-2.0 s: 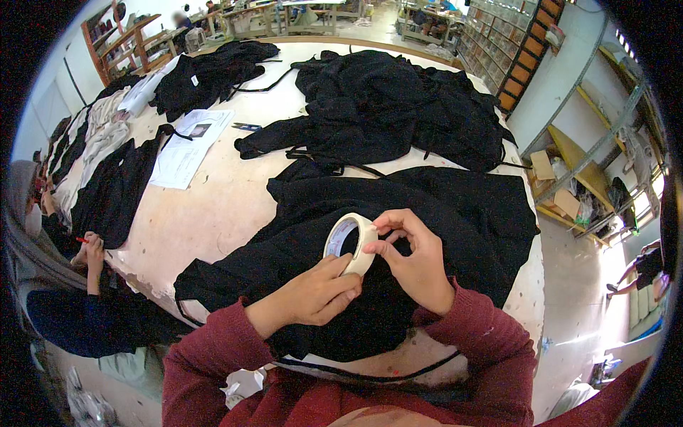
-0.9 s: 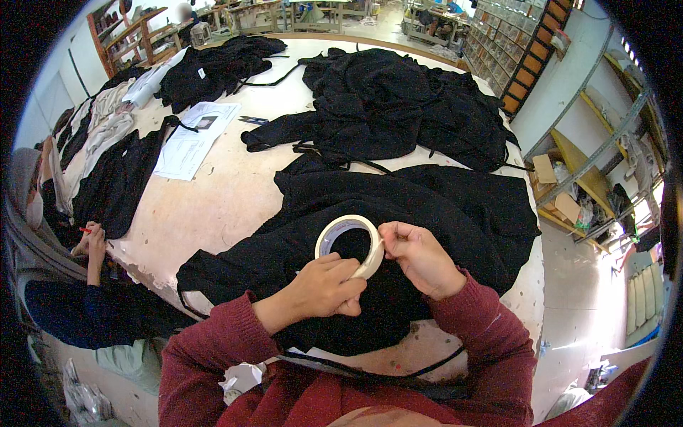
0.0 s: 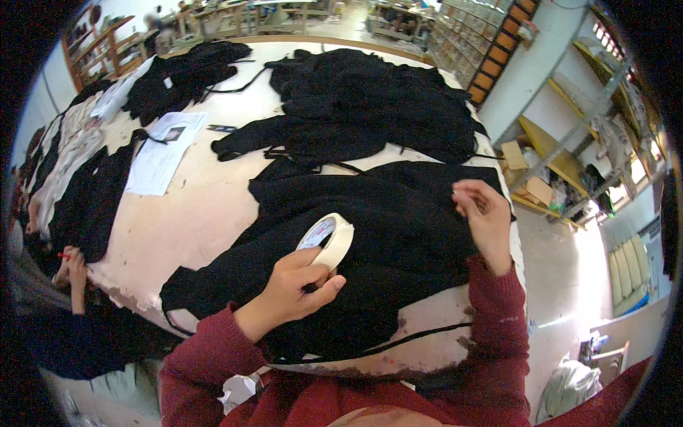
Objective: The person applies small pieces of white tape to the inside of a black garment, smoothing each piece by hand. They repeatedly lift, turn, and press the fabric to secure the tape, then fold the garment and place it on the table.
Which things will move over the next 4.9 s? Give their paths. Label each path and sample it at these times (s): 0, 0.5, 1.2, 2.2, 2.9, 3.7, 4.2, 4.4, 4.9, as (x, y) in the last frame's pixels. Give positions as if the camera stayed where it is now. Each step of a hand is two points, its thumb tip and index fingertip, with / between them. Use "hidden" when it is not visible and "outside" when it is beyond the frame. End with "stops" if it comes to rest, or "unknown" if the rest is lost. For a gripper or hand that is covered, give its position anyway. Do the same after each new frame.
roll of masking tape: (326, 243) (340, 260) (342, 269) (341, 272) (336, 274) (334, 274) (331, 274) (329, 267) (309, 252)
small scrap of white tape: (457, 190) hidden hidden hidden hidden hidden hidden (507, 241) (571, 397)
left hand: (338, 280)/(325, 285) (352, 291)/(334, 301) (355, 281)/(320, 290) (351, 273)/(318, 287) (345, 275)/(315, 280) (347, 275)/(309, 278) (339, 272)/(305, 276) (324, 265)/(300, 272) (305, 239)/(292, 247)
right hand: (457, 192)/(454, 187) (372, 261)/(372, 249) (360, 258)/(365, 253) (362, 270)/(360, 258) (356, 279)/(353, 274) (357, 276)/(356, 275) (389, 242)/(384, 237) (505, 245)/(501, 235) (582, 400)/(578, 391)

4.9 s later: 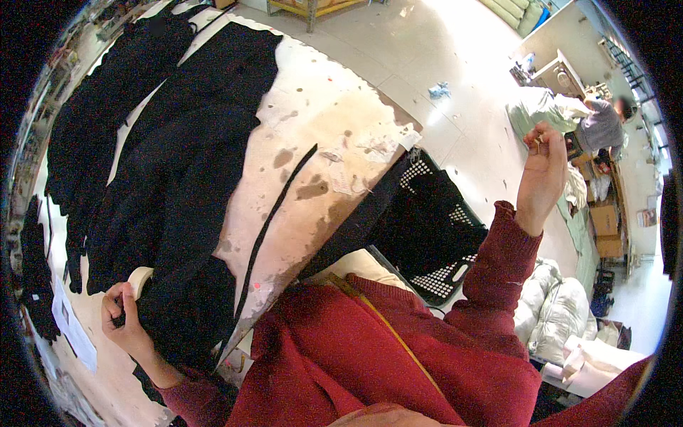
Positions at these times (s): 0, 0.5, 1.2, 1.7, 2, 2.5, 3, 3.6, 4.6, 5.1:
roll of masking tape: (137, 285) (138, 283) (144, 282) (149, 266) (150, 265) (154, 271) (163, 280) (163, 279) (154, 277) (117, 252)
left hand: (123, 285)/(126, 297) (124, 287)/(127, 305) (166, 295)/(147, 319) (152, 279)/(145, 286) (151, 281)/(143, 286) (151, 285)/(142, 292) (143, 288)/(142, 303) (144, 286)/(143, 302) (139, 291)/(133, 301) (107, 314)/(118, 305)
right hand: (559, 136)/(541, 126) (502, 110)/(497, 104) (144, 294)/(128, 278) (146, 262)/(139, 261) (152, 265)/(152, 261) (153, 285)/(147, 273) (151, 285)/(144, 281) (150, 284)/(146, 281) (153, 284)/(143, 282) (114, 265)/(61, 212)

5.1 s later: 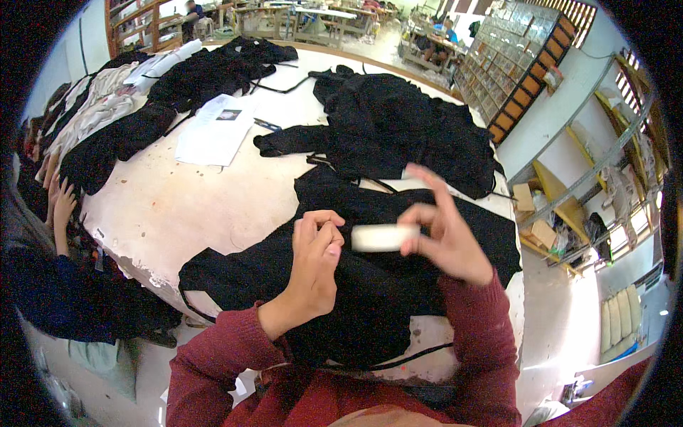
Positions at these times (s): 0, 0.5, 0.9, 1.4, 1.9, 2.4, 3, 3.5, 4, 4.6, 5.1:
roll of masking tape: (384, 238) (262, 163) stops
black garment with ties: (368, 265) (368, 265) (383, 262) (381, 268) (380, 276) stops
small piece of white tape: (409, 172) (261, 131) (438, 236) (443, 262) (447, 287) (460, 309) (470, 307) hidden hidden (480, 279) hidden
left hand: (337, 244)/(337, 250) (350, 265)/(347, 260) (400, 269)/(395, 262) (398, 274)/(396, 272) (385, 304)/(392, 300) (368, 320)/(384, 305) (365, 305)/(370, 295) (377, 284)/(389, 277) (384, 283)/(388, 264) (371, 277)/(386, 261) (366, 269)/(386, 250)
right hand: (395, 251)/(413, 168) (261, 173)/(263, 127) (417, 279)/(444, 230) (424, 289)/(446, 255) (414, 309)/(441, 281) (417, 311)/(445, 308) (430, 309)/(446, 302) (432, 312)/(453, 295) (435, 303)/(472, 293) (448, 292)/(489, 274) (446, 295)/(489, 278)

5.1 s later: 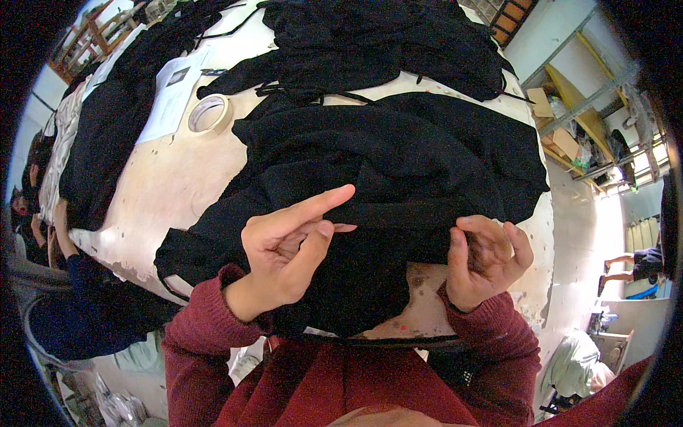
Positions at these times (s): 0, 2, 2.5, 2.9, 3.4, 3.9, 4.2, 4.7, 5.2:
black garment with ties: (374, 203) (371, 209) (343, 284) (356, 255) (355, 216) (340, 205) (336, 213) (366, 205) (367, 201)
small piece of white tape: hidden (399, 235) (496, 148) (375, 169) (344, 198) (292, 176) (247, 159) (308, 186) (306, 197)
left hand: (318, 221)/(344, 188) (349, 254)/(366, 216) (329, 139)/(329, 78) (351, 193)/(348, 172) (346, 201)/(335, 194) (309, 177)/(303, 179) (254, 158)/(256, 144) (318, 187)/(319, 179) (331, 211)/(323, 188)
right hand: (450, 236)/(507, 217) (400, 247)/(401, 238) (448, 150)/(471, 110) (373, 187)/(372, 160) (358, 208)/(349, 192) (348, 233)/(351, 197) (406, 204)/(408, 188) (447, 223)/(450, 215) (439, 230)/(440, 225)

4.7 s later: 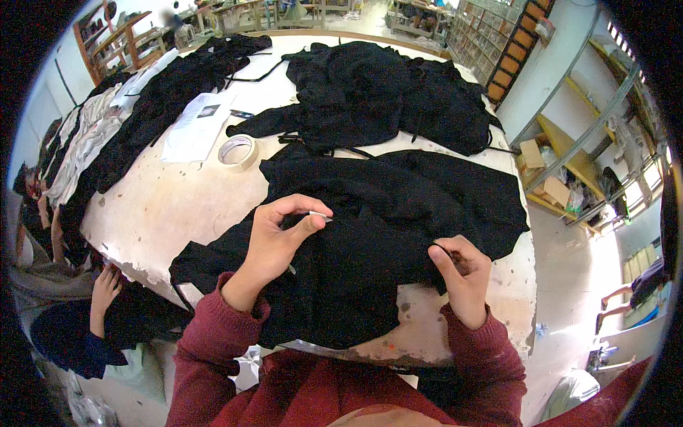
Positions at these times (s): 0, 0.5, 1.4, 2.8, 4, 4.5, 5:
black garment with ties: (363, 235) (364, 233) (355, 235) (373, 245) (361, 241) (362, 238) (351, 239)
left hand: (327, 217)/(328, 212) (336, 237)/(331, 219) (313, 275)/(307, 277) (312, 181)/(318, 190) (332, 227)/(336, 229) (295, 209)/(287, 205) (300, 248)/(289, 253)
right hand: (428, 252)/(431, 246) (423, 260)/(424, 256) (429, 279)/(433, 269) (416, 249)/(425, 239) (401, 284)/(414, 236) (447, 259)/(452, 246) (468, 253)/(467, 256)

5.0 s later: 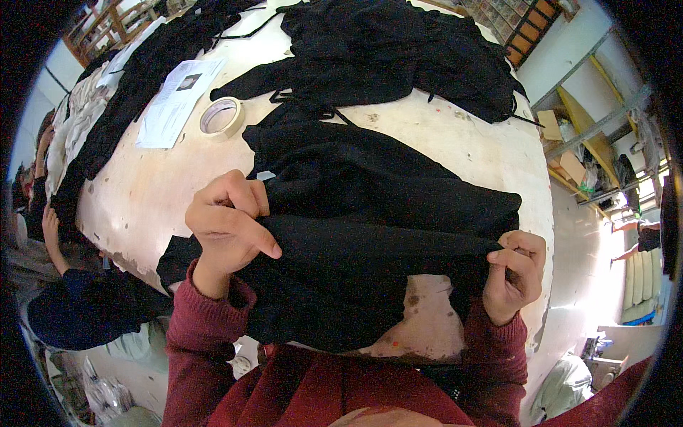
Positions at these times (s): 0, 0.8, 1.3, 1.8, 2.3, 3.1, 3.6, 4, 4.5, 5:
black garment with ties: (352, 230) (371, 221) (358, 229) (353, 231) (350, 228) (361, 226) (356, 229) (357, 230) (359, 235) (359, 236)
left hand: (287, 244)/(273, 252) (384, 288)/(368, 271) (324, 277)/(329, 269) (321, 269)/(318, 265) (322, 258)/(313, 256) (371, 270)/(369, 264) (347, 235)/(349, 234) (352, 276)/(348, 267) (318, 309)/(334, 305) (322, 309)/(341, 304)
right hand: (490, 247)/(490, 254) (432, 282)/(424, 273) (437, 286)/(432, 275) (436, 293)/(443, 275) (441, 295)/(442, 276) (410, 304)/(402, 279) (440, 284)/(431, 263) (440, 279)/(437, 258) (446, 291)/(450, 275) (422, 297)/(419, 284)

